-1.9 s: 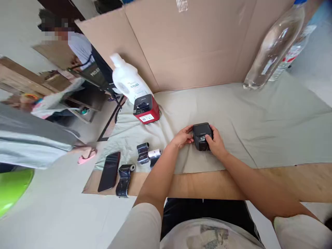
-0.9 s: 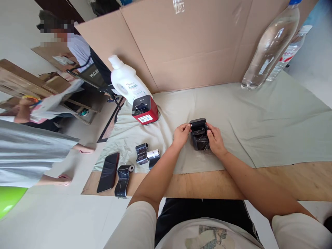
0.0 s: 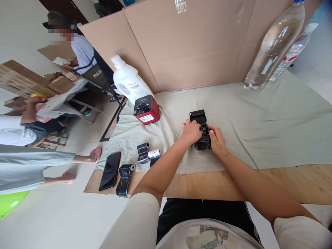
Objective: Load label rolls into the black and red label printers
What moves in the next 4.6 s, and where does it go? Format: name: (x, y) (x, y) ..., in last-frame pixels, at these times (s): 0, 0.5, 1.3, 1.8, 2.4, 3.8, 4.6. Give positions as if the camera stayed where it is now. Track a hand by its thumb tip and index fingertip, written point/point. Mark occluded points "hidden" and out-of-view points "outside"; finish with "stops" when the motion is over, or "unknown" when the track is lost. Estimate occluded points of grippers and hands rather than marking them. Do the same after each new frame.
label roll with black marbled strip: (203, 137) (203, 137) (145, 152) (149, 151) stops
label roll with black marbled strip: (143, 153) (143, 153) hidden hidden (205, 134) (202, 140) (202, 140)
left hand: (202, 131)/(202, 131) (202, 132)/(202, 129) (147, 143)/(149, 139) unknown
right hand: (211, 130)/(207, 127) (212, 130)/(207, 127) (211, 131)/(208, 128) (208, 131)/(208, 127) (204, 137)/(208, 127) (209, 132)/(210, 128) (208, 131)/(211, 124)

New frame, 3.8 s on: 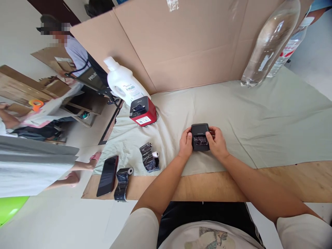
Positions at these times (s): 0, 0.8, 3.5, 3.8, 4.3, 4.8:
black label printer: (200, 137) (199, 137) (256, 96) stops
red label printer with black lid: (143, 111) (143, 111) (197, 126) stops
right hand: (207, 132)/(208, 128) (206, 131)/(209, 124) (201, 143)/(211, 123) (209, 136)/(214, 122) (208, 135)/(209, 119) (207, 132)/(214, 115)

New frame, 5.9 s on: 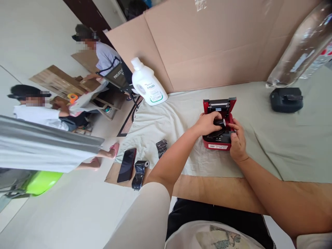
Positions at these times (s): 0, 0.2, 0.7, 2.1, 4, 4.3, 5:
red label printer with black lid: (218, 130) (218, 130) (218, 130) (219, 129) (218, 130) (212, 127) (163, 104)
label roll with black marbled strip: (162, 147) (162, 147) hidden (216, 132) hidden hidden hidden
label roll with glossy black strip: (219, 125) (197, 130) (166, 151) hidden (170, 148) stops
left hand: (219, 128)/(221, 120) (197, 127)/(196, 119) (165, 140)/(166, 137) (215, 129)/(218, 126) (199, 129)/(204, 122) (198, 128)/(198, 118) (153, 102)/(151, 99)
right hand: (232, 133)/(227, 125) (232, 133)/(227, 125) (232, 133)/(227, 125) (230, 133)/(227, 125) (235, 127)/(227, 125) (230, 131)/(224, 123) (214, 139)/(212, 134)

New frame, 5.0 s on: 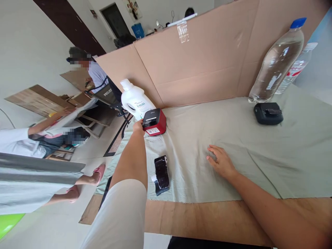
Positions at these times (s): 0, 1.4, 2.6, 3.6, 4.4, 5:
black label printer: (268, 113) (211, 156) stops
label roll with black marbled strip: hidden hidden hidden (212, 158) (205, 155) (157, 177)
left hand: (143, 120)/(141, 117) (200, 152)/(201, 148) (201, 157)/(202, 141) (207, 150)/(209, 147) (201, 152)/(201, 147) (151, 172)/(155, 164)
right hand: (208, 156)/(206, 151) (207, 169)/(212, 149) (216, 156)/(218, 141) (219, 149)/(215, 141) stops

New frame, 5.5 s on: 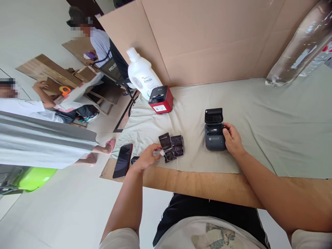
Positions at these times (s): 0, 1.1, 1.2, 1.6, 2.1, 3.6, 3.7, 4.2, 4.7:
black label printer: (215, 133) (217, 134) (216, 134) (216, 134) (218, 135) (274, 94) (277, 93) (280, 96) (280, 96)
red label printer with black lid: (161, 100) (161, 100) (161, 100) (161, 100) (161, 100) (161, 100) (161, 100) (160, 100) (178, 100)
white label roll with dark strip: (162, 153) (218, 129) (217, 130) (215, 129) hidden hidden hidden hidden hidden
left hand: (160, 155)/(163, 149) (212, 131)/(215, 129) (213, 130)/(215, 130) (211, 118)/(210, 113) (209, 132)/(211, 125) (223, 145)/(223, 133) (223, 148)/(223, 135) (147, 98)/(148, 100) (168, 103)/(169, 98)
right hand: (224, 128)/(222, 123) (228, 126)/(224, 123) (228, 126)/(224, 123) (220, 132)/(222, 123) (227, 130)/(223, 124) (265, 100)/(279, 90) (270, 99)/(286, 89) (180, 106)/(181, 94) (185, 114)/(187, 97)

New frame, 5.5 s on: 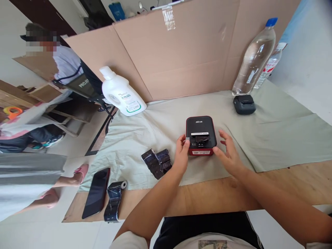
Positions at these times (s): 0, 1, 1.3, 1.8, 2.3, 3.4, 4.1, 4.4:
label roll with black marbled strip: hidden (200, 138) (200, 138) (200, 137) (181, 132) (137, 164) stops
label roll with black marbled strip: (152, 163) (152, 163) (152, 163) (152, 163) (152, 163) (158, 143) (197, 136) (199, 137)
label roll with glossy black strip: (164, 160) (164, 160) (164, 160) (164, 160) (164, 160) (175, 144) (176, 148) (176, 149)
left hand: (186, 139)/(184, 133) (187, 136)/(188, 127) (190, 134)/(190, 128) (200, 136)/(199, 133) (180, 133)/(182, 128) (158, 145)/(163, 140) (193, 123)/(195, 123) (172, 151)/(178, 145)
right hand: (213, 147)/(217, 131) (205, 147)/(207, 134) (200, 148)/(210, 141) (200, 150)/(208, 136) (198, 151)/(210, 132) (197, 150)/(207, 133) (198, 149)/(202, 138) (200, 148)/(203, 138)

